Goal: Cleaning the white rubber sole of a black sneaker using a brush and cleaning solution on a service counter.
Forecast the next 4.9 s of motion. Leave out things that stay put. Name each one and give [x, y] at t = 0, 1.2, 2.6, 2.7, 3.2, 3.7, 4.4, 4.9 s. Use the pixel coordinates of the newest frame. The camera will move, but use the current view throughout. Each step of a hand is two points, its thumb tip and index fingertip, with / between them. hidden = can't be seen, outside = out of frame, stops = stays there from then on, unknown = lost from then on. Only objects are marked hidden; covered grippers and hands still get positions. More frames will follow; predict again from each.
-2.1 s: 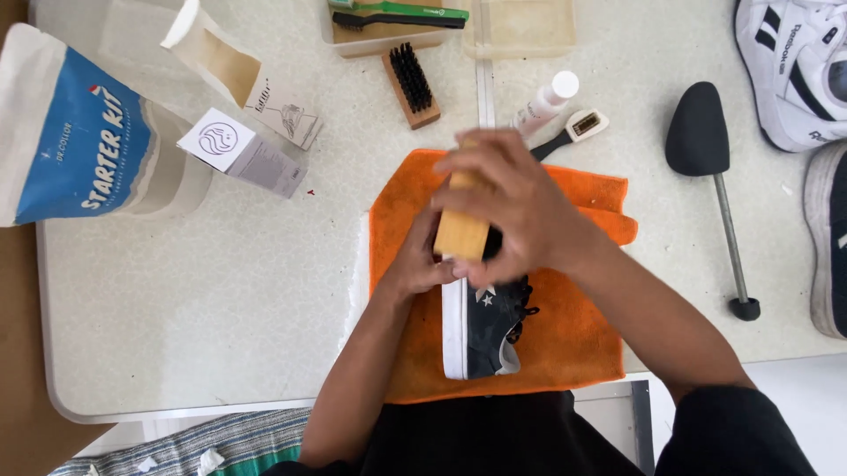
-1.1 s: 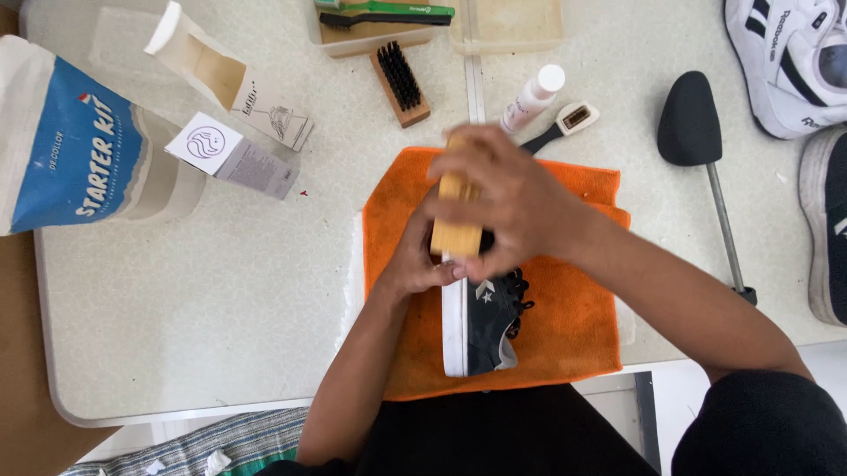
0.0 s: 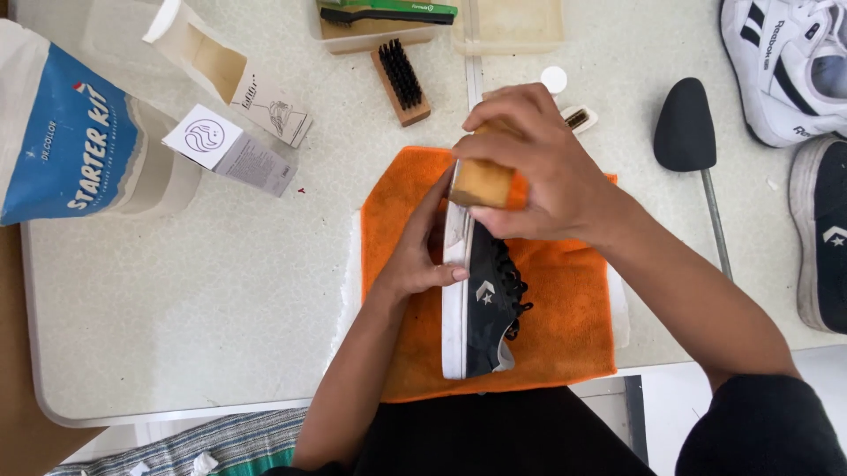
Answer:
black sneaker with white sole: [476, 275] [477, 249] [468, 278] [467, 278] [461, 277] [463, 285] [464, 285] [471, 271]
wooden brush with blue bristles: [487, 172] outside [513, 171] [534, 165] [494, 173] [489, 183] [558, 195] [514, 173]
left hand: [465, 271]/[454, 165] [455, 250]/[456, 159] [445, 269]/[431, 170] [442, 268]/[428, 172] [437, 270]/[432, 171] [440, 269]/[435, 171] [446, 270]/[439, 169] [445, 285]/[440, 160]
right hand: [471, 210]/[456, 159] [500, 26]/outside [511, 195]/[509, 156] [528, 188]/[535, 148] [499, 189]/[488, 158] [478, 211]/[487, 164] [554, 206]/[566, 167] [494, 221]/[507, 144]

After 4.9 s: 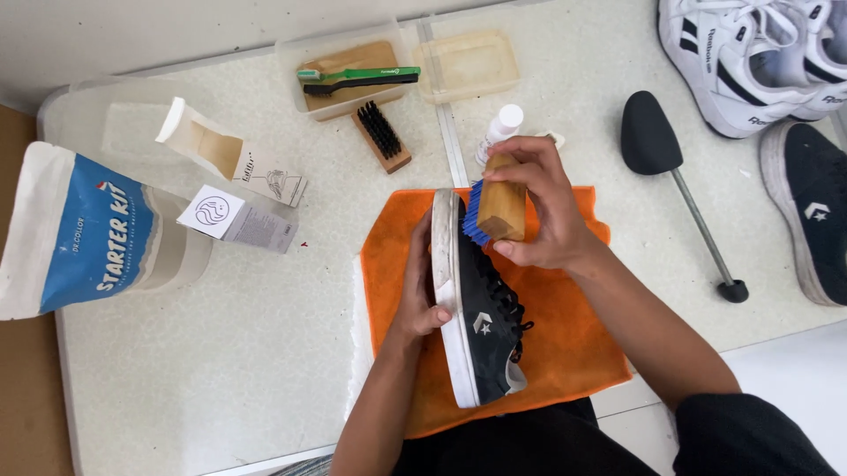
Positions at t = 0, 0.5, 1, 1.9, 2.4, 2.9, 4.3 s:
black sneaker with white sole: [474, 299] [488, 302] [491, 339] [490, 346] [489, 307] stops
wooden brush with blue bristles: [498, 202] [477, 196] [468, 251] [463, 274] [460, 212] [472, 234] [464, 180]
left hand: [451, 316]/[429, 200] [483, 321]/[448, 193] [483, 309]/[452, 219] [484, 307]/[451, 208] [480, 309]/[457, 223] [480, 310]/[447, 210] [438, 250]/[456, 218]
right hand: [487, 249]/[487, 178] [481, 242]/[445, 192] [475, 308]/[437, 257] [473, 345]/[438, 290] [453, 253]/[443, 205] [469, 284]/[449, 244] [464, 193]/[438, 151]

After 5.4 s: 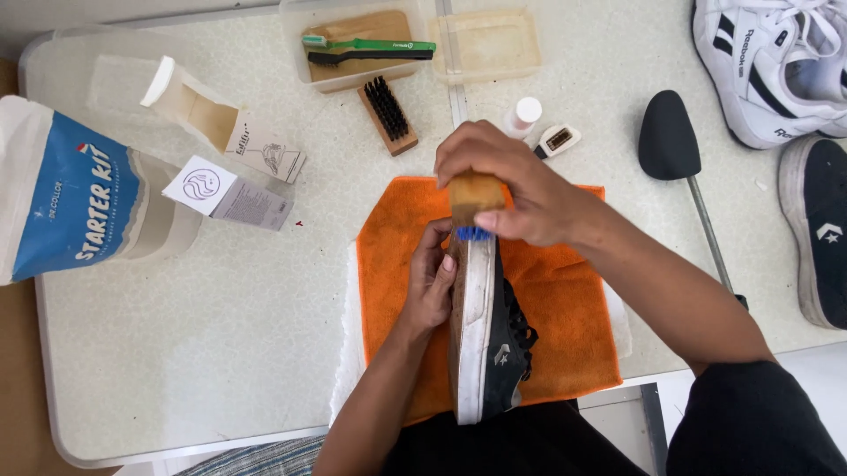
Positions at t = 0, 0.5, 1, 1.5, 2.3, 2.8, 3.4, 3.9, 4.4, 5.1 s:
black sneaker with white sole: [487, 321] [481, 316] [480, 317] [477, 317] [465, 306] [469, 307] [457, 308] [461, 305] [465, 306] [456, 316]
wooden brush with blue bristles: [475, 198] [479, 208] [489, 187] [483, 220] [475, 180] [476, 180] [474, 177] [476, 171] [478, 177] [459, 221]
left hand: [446, 254]/[463, 221] [433, 246]/[457, 223] [441, 250]/[464, 230] [428, 246]/[457, 223] [424, 228]/[451, 217] [422, 226]/[442, 221] [413, 229]/[437, 221] [419, 228]/[442, 220] [423, 228]/[445, 221] [411, 219]/[439, 218]
right hand: [471, 219]/[430, 184] [474, 247]/[456, 181] [491, 214]/[476, 158] [479, 259]/[470, 191] [470, 198]/[467, 152] [475, 197]/[474, 146] [482, 186]/[467, 148] [470, 187]/[475, 142] [459, 214]/[481, 142] [445, 283]/[429, 222]

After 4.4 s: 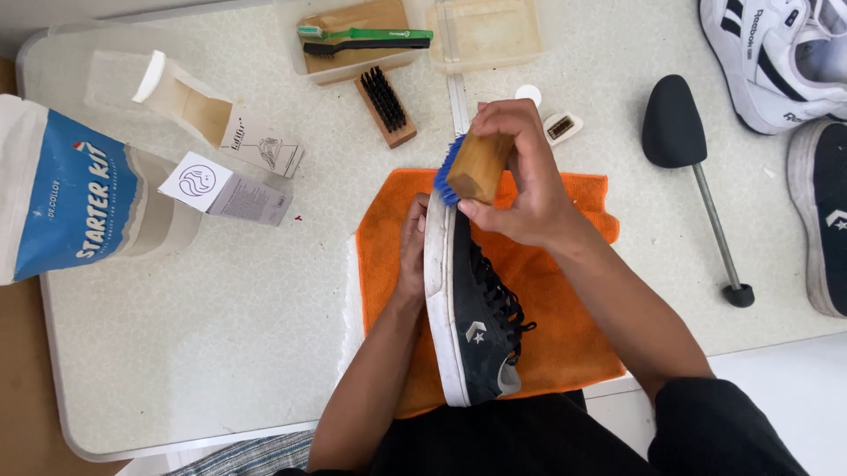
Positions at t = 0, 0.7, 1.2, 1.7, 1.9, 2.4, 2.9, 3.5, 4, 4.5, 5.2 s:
black sneaker with white sole: [464, 297] [453, 308] [467, 344] [462, 299] [464, 300] [468, 365] [470, 325] [477, 301] [474, 307] [472, 360] [475, 312]
wooden brush with blue bristles: [474, 167] [455, 213] [442, 280] [470, 163] [463, 191] [445, 305] [445, 257] [458, 175] [440, 207] [460, 299] [455, 228]
left hand: [420, 220]/[444, 212] [407, 211]/[435, 210] [409, 212]/[437, 204] [421, 218]/[441, 223] [417, 217]/[442, 214] [421, 215]/[442, 200] [430, 221]/[453, 210] [426, 221]/[441, 215] [434, 233]/[441, 196] [428, 222]/[445, 225] [424, 221]/[446, 216]
right hand: [454, 206]/[476, 131] [442, 275]/[425, 214] [452, 351]/[409, 305] [480, 170]/[448, 137] [450, 234]/[436, 169] [450, 374]/[416, 328] [444, 330]/[410, 268] [444, 201]/[431, 159] [429, 247]/[411, 200] [476, 379]/[442, 309] [442, 302]/[429, 234]

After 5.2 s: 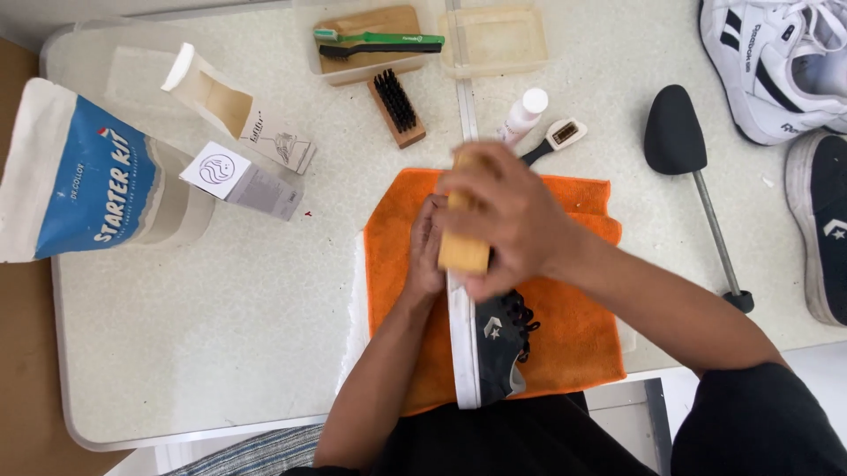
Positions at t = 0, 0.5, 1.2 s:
wooden brush with blue bristles: [467, 218] [461, 209] [458, 162]
right hand: [453, 288]/[441, 225] [446, 262]/[423, 213] [448, 151]/[442, 157]

